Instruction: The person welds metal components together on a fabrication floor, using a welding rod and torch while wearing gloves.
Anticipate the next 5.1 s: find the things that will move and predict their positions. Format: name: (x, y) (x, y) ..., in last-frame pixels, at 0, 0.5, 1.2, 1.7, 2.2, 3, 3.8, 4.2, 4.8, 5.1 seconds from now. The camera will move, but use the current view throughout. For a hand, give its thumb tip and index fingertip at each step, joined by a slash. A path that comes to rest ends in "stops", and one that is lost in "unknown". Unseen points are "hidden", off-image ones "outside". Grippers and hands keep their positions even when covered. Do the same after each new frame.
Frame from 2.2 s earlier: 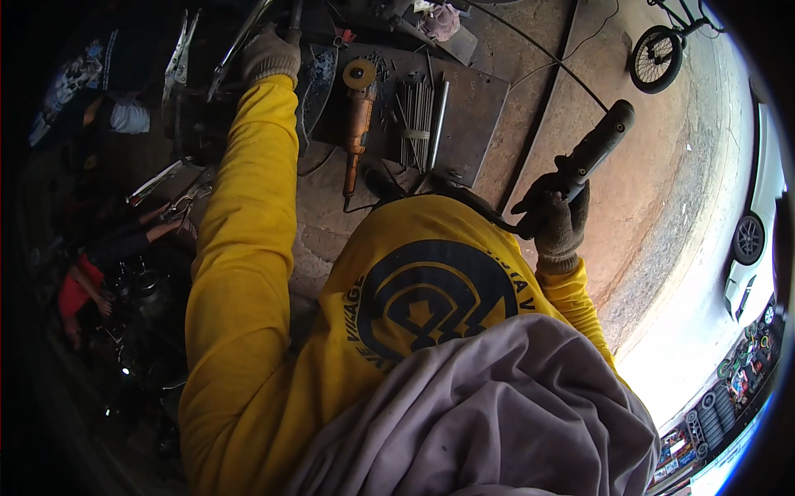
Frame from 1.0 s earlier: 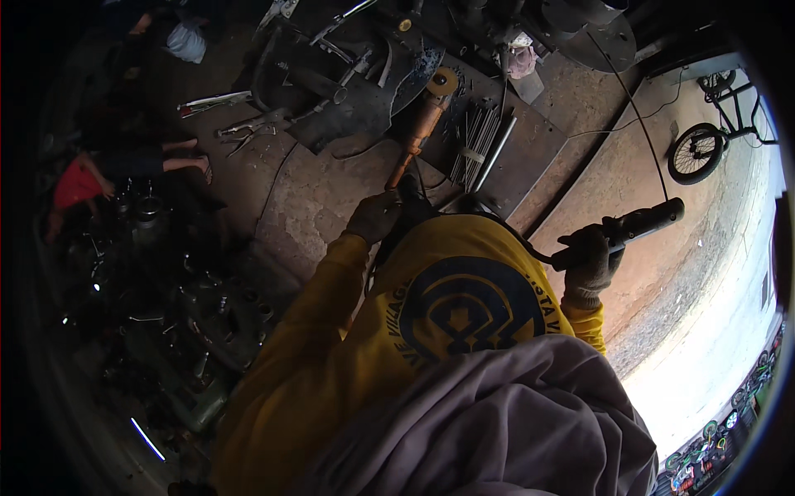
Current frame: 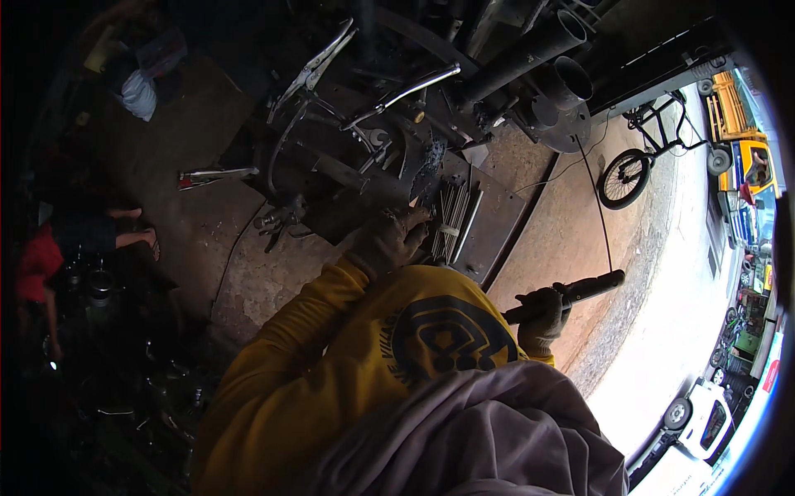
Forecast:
black electrode holder with welding rod: (573, 294) (577, 292) (576, 291) (574, 300) (570, 310) (571, 290) stops
T-shaped metal chipping hammer: hidden hidden hidden hidden (364, 72) (354, 102) (347, 163) (343, 164) (335, 166) (336, 169)
left hand: (425, 231)/(425, 216) (430, 225)/(429, 213) (437, 217)/(436, 206) (376, 66)/(376, 61) (373, 75)/(376, 69) (323, 146)/(321, 149) (336, 200)/(324, 193) (332, 199)/(320, 189) (326, 204)/(315, 192) (329, 205)/(319, 193)

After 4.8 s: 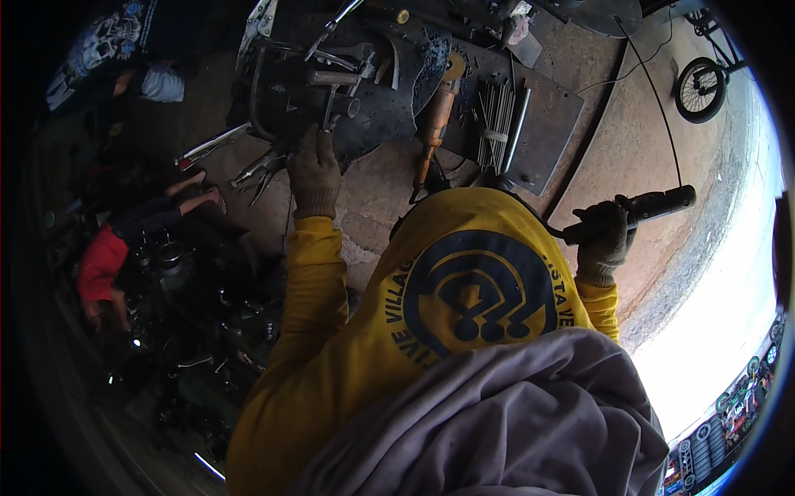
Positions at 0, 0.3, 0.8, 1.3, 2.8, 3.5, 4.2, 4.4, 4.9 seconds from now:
left hand: (330, 135)/(318, 126) (332, 136)/(321, 126) (332, 131)/(326, 122) (330, 133)/(321, 126) (343, 114)/(331, 118) (341, 87)/(328, 94) (345, 85)/(309, 69) stops

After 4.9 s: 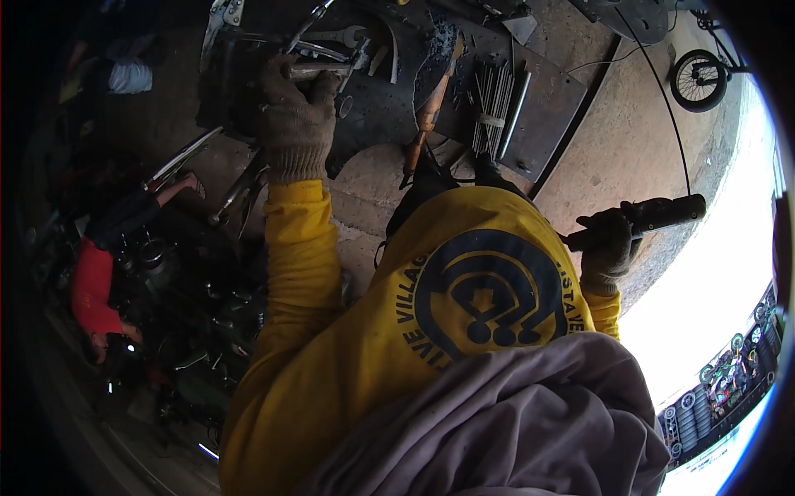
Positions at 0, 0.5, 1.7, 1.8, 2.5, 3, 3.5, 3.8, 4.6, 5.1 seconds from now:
black electrode holder with welding rod: (642, 218) (642, 218) (644, 219) (644, 218) (642, 217) (636, 209) (616, 182) (603, 172) (596, 146) (596, 140)
T-shaped metal chipping hammer: (314, 74) (326, 80) (319, 73) (315, 71) (328, 74) (320, 78) (324, 82) stops
left hand: (332, 78)/(289, 61) (345, 81)/(303, 66) (337, 76)/(324, 62) (332, 78)/(324, 63) (350, 74)/(330, 75) (345, 86)/(329, 76) (352, 86)/(327, 85) stops
right hand: (621, 219)/(622, 200) (619, 219)/(620, 200) (618, 224)/(619, 204) (618, 223)/(617, 204) (609, 224)/(615, 205) (603, 223)/(606, 196) (583, 211)/(585, 182) (573, 208)/(574, 176) (572, 190)/(569, 159) (571, 184)/(571, 151)

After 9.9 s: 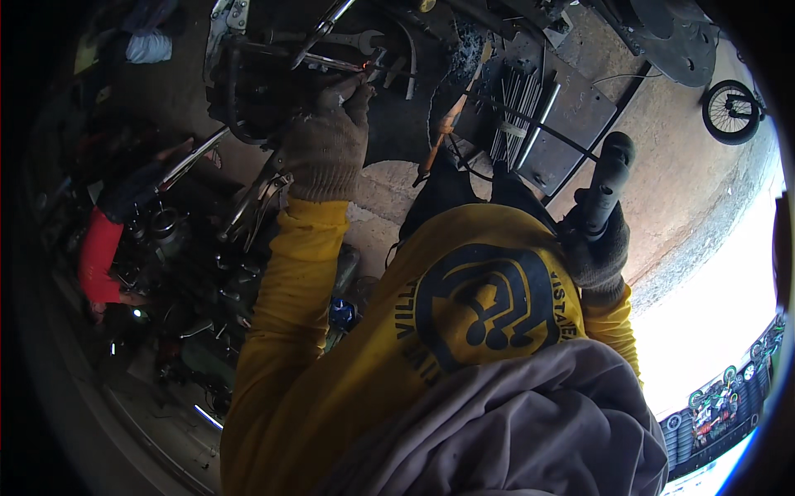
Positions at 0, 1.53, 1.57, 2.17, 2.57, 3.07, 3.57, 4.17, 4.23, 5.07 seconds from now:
black electrode holder with welding rod: (605, 188) (609, 186) (608, 185) (601, 183) (597, 180) (594, 178) (616, 182) (619, 184) (619, 184) (626, 204)
left hand: (369, 93)/(344, 89) (357, 97)/(343, 89) (359, 96)/(344, 88) (374, 93)/(350, 86) (351, 100)/(338, 88) (362, 105)/(348, 93) (362, 93)/(347, 86) (359, 95)/(346, 86) (366, 92)/(349, 84) (366, 89)/(344, 80)
right hand: (566, 222)/(583, 195) (571, 220)/(585, 199) (570, 221)/(584, 200) (568, 223)/(579, 196) (563, 220)/(576, 194) (565, 219)/(575, 187) (576, 223)/(584, 194) (580, 225)/(586, 196) (580, 225)/(586, 196) (581, 238)/(591, 209)

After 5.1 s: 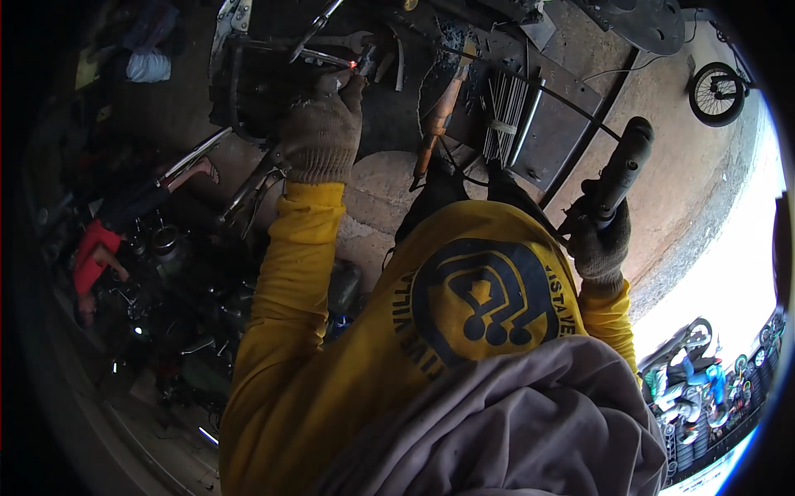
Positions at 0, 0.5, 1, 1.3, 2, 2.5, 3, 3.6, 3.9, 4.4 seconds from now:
black electrode holder with welding rod: (619, 175) (633, 194) (652, 258) (656, 284) (673, 262) (700, 263) hidden hidden (657, 294) (561, 283)
T-shaped metal chipping hammer: (337, 81) (405, 164) (475, 125) hidden hidden hidden hidden hidden hidden hidden
left hand: (357, 88)/(336, 81) (425, 166)/(412, 152) (478, 129)/(470, 128) (472, 106)/(466, 99) (483, 112)/(477, 99) (445, 184)/(453, 168) (365, 216)/(369, 209) (366, 225)/(366, 220) (361, 223)/(365, 215) (361, 217)/(365, 210)
right hand: (578, 216)/(585, 185) (589, 229)/(596, 198) (607, 265)/(624, 247) (619, 286)/(634, 272) (645, 265)/(652, 250) (700, 249)/(686, 244) unknown

